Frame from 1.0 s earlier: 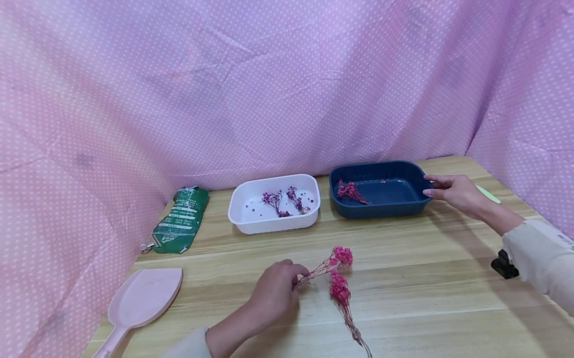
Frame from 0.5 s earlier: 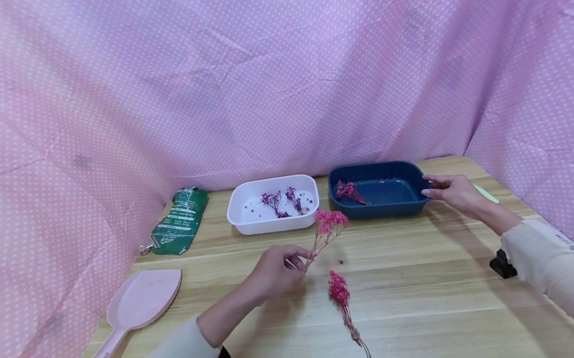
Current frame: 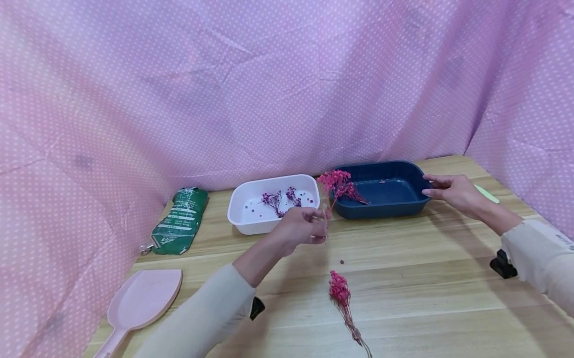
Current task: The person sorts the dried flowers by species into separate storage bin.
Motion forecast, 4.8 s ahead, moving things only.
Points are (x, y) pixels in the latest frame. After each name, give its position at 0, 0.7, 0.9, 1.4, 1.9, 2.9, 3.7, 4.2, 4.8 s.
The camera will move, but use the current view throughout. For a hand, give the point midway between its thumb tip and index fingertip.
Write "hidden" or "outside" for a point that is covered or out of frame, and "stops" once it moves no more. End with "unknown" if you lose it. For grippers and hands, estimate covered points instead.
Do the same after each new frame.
pink dried flower sprig with branching stems: (333, 185) (334, 170) (337, 175) (342, 177) (351, 185) stops
pink dried flower bunch with twisted stems: (342, 296) (342, 296) (342, 296) (342, 296) (342, 296) (342, 296) (344, 288) (362, 294) (358, 224)
left hand: (327, 227) (346, 199) (348, 190) (345, 193) (357, 191) (299, 262) (356, 328) (332, 303) (350, 252)

